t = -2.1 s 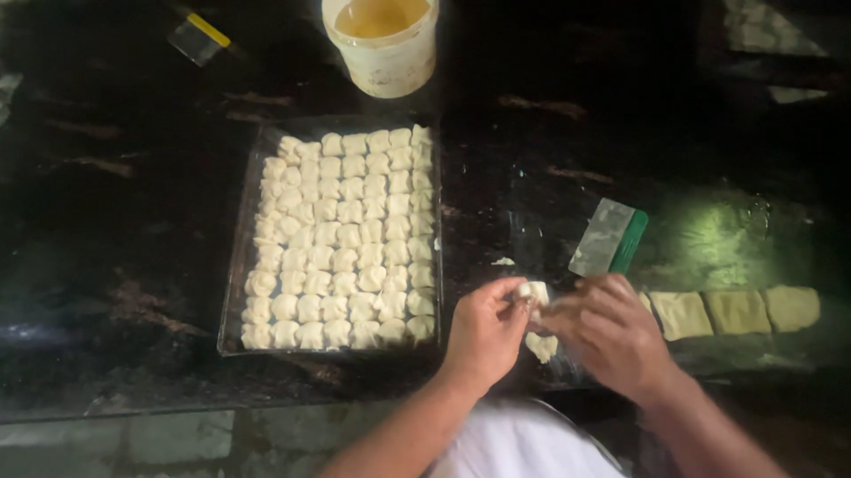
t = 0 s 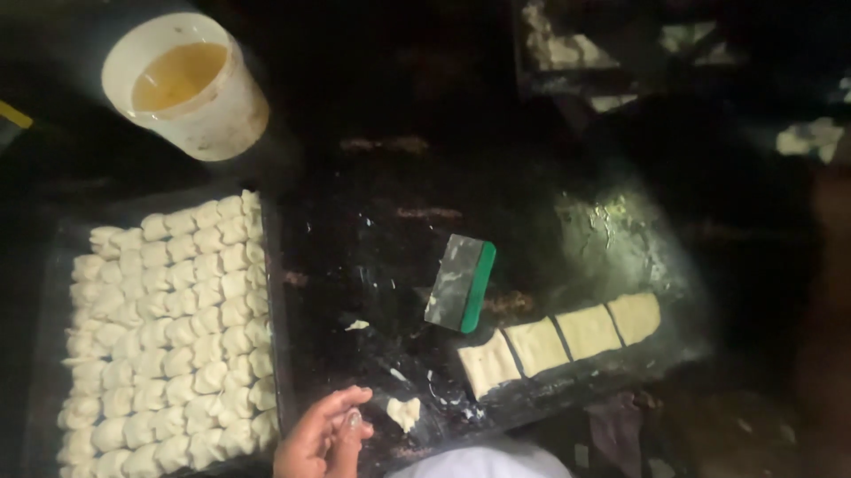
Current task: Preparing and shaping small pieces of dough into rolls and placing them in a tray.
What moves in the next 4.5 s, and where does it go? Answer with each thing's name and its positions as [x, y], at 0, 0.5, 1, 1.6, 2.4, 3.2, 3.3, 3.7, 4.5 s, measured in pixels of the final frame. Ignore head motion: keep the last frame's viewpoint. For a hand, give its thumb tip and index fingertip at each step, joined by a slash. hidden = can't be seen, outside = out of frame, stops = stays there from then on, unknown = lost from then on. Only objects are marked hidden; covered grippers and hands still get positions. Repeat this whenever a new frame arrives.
square dough piece: [488, 364] [488, 364] [488, 364] [468, 379] [285, 463] [222, 477] outside outside [288, 424]
left hand: [359, 425]/[358, 400] [374, 423]/[375, 402] [366, 431]/[361, 409] [351, 437]/[355, 415] [307, 451]/[323, 442] [257, 465]/[283, 447] [263, 469]/[288, 454] outside [303, 417]/[306, 379]

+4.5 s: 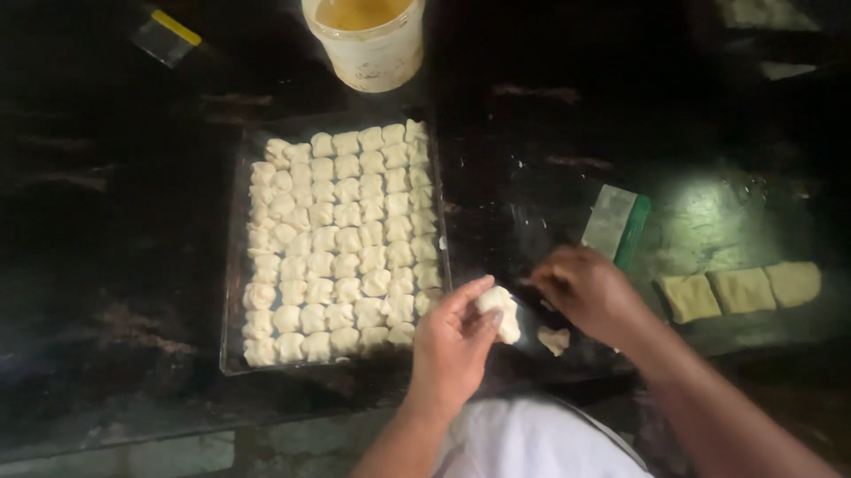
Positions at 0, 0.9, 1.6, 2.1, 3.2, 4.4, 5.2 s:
square dough piece: [499, 312] [551, 326] [564, 292] [589, 311] [674, 339] hidden hidden
left hand: [499, 312]/[496, 282] [551, 324]/[552, 306] [573, 306]/[573, 284] [593, 319]/[594, 299] [660, 337]/[668, 320] [584, 308]/[584, 293] [621, 326]/[618, 320]
right hand: [541, 284]/[536, 279] [596, 394]/[589, 387] [628, 328]/[612, 338] [603, 347]/[606, 333] [687, 332]/[696, 321] unknown

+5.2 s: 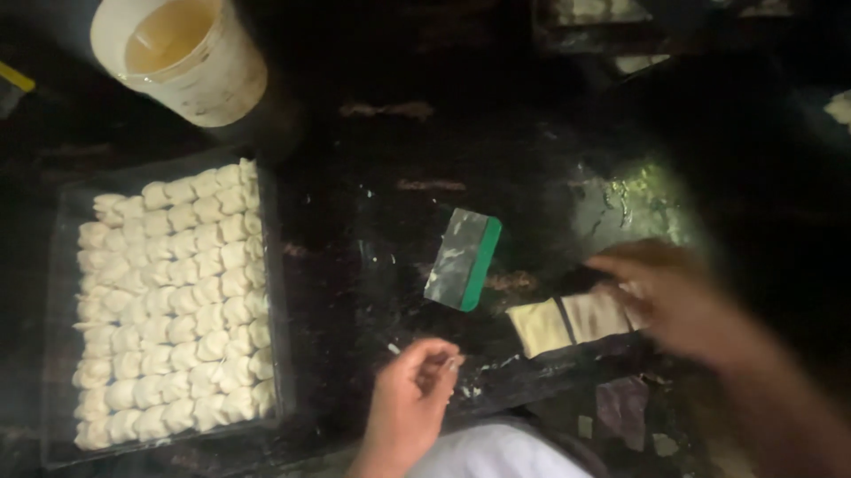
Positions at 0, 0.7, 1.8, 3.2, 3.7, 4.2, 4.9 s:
square dough piece: [540, 327] [408, 387] [397, 365] [755, 209] hidden hidden hidden
square dough piece: [594, 316] [594, 316] [594, 316] [594, 316] [594, 316] [594, 316] [479, 407]
left hand: [454, 363]/[454, 355] [394, 382]/[412, 368] [389, 382]/[404, 356] [477, 353]/[483, 334] [460, 364]/[465, 342] [455, 366]/[458, 350] [456, 415]/[454, 362]
right hand: [614, 281]/[602, 257] [443, 381]/[425, 363] [422, 403]/[414, 377] [753, 218]/[773, 190] outside unknown

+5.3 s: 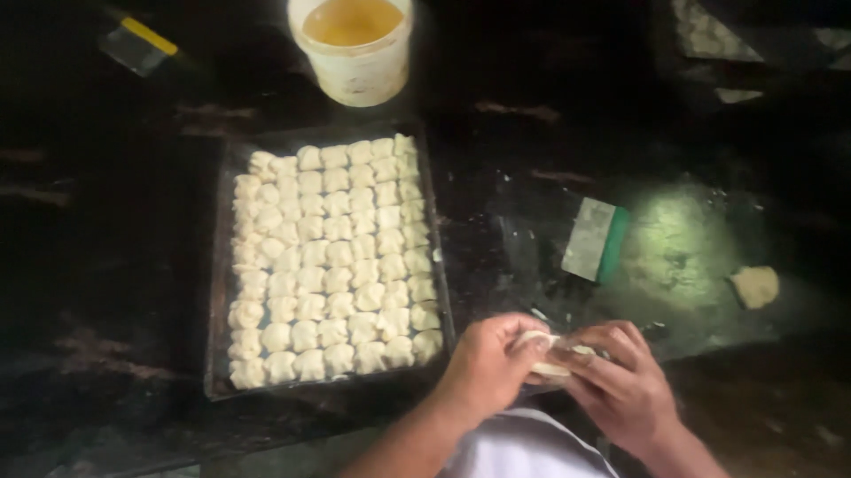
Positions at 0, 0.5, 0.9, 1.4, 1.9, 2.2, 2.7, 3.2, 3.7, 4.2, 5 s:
square dough piece: [548, 355] [554, 349] [508, 320] [589, 331] [642, 321] [657, 324] [654, 306] [667, 336] [677, 307] outside hidden
left hand: [537, 334]/[547, 340] [515, 360]/[512, 355] [491, 334]/[477, 343] [590, 350]/[595, 334] [637, 323]/[637, 306] [641, 319]/[638, 312] [650, 308]/[639, 290] [673, 319]/[635, 266] [614, 326]/[609, 292] [580, 320]/[576, 299] [596, 330]/[593, 315]
right hand: [560, 379]/[560, 346] [588, 354]/[585, 345] [599, 308]/[580, 275] [606, 346]/[611, 324] [658, 358]/[669, 336] [669, 354]/[693, 319] [672, 349]/[682, 332] [675, 343]/[666, 323] [681, 315]/[680, 278] outside outside

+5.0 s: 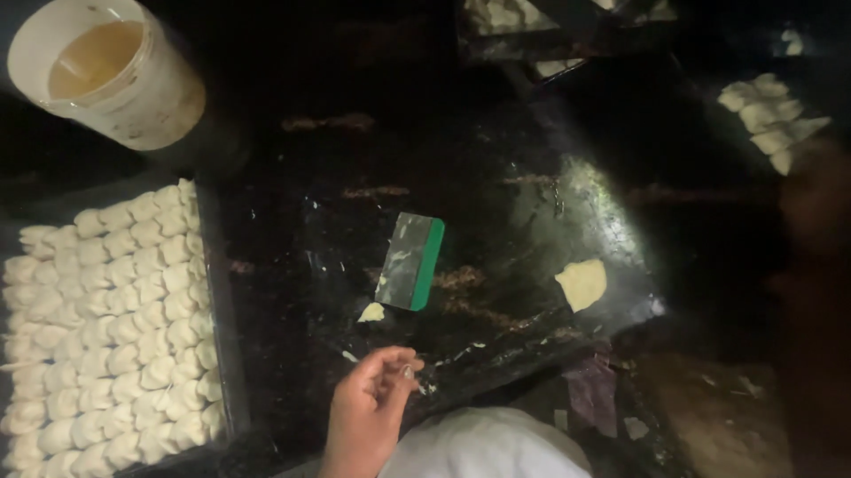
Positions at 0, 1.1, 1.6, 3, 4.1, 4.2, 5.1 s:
rounded dough piece: [581, 284] [353, 399] [303, 406] [467, 359] hidden hidden hidden
left hand: [409, 374]/[411, 355] [361, 390]/[384, 363] [305, 418]/[311, 408] [406, 391]/[386, 323] [407, 357]/[413, 336] [411, 357]/[418, 336] [319, 378]/[320, 364]
right hand: [793, 229]/[797, 217] [397, 404]/[380, 380] [356, 387]/[345, 359] [485, 367]/[482, 350] [830, 256]/[831, 219] unknown

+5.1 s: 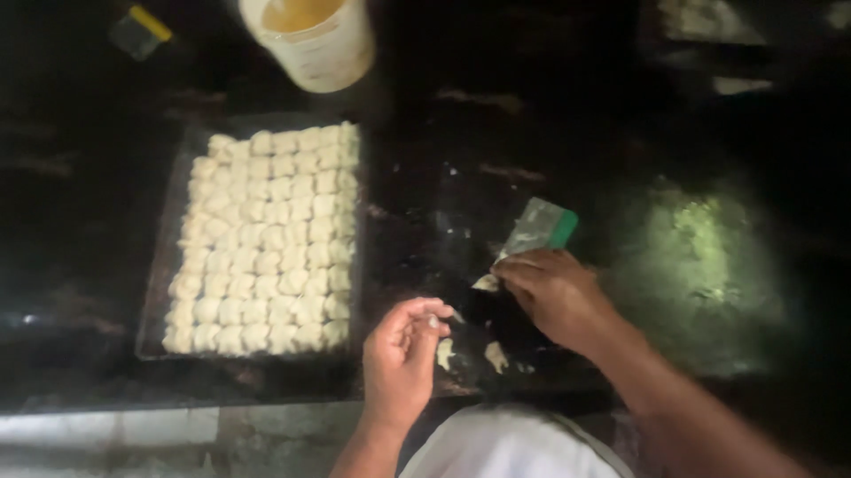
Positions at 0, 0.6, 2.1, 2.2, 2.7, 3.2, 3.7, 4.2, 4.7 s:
green-handled dough scraper: [539, 232] [539, 232] [539, 232] [539, 232] [495, 214] [500, 242] outside [422, 330] [506, 296]
left hand: [432, 319]/[435, 307] [354, 323]/[360, 305] [440, 329]/[445, 313] [449, 330]/[457, 315] [466, 337]/[472, 317] [442, 326]/[446, 301] [330, 298]/[342, 286] [329, 293]/[340, 275] [319, 296]/[328, 280]
right hand: [515, 290]/[501, 271] [504, 370]/[491, 354] outside outside [479, 236]/[499, 181] [497, 236]/[510, 190] [840, 309]/[843, 307] [407, 318]/[428, 316] [498, 294]/[497, 288]

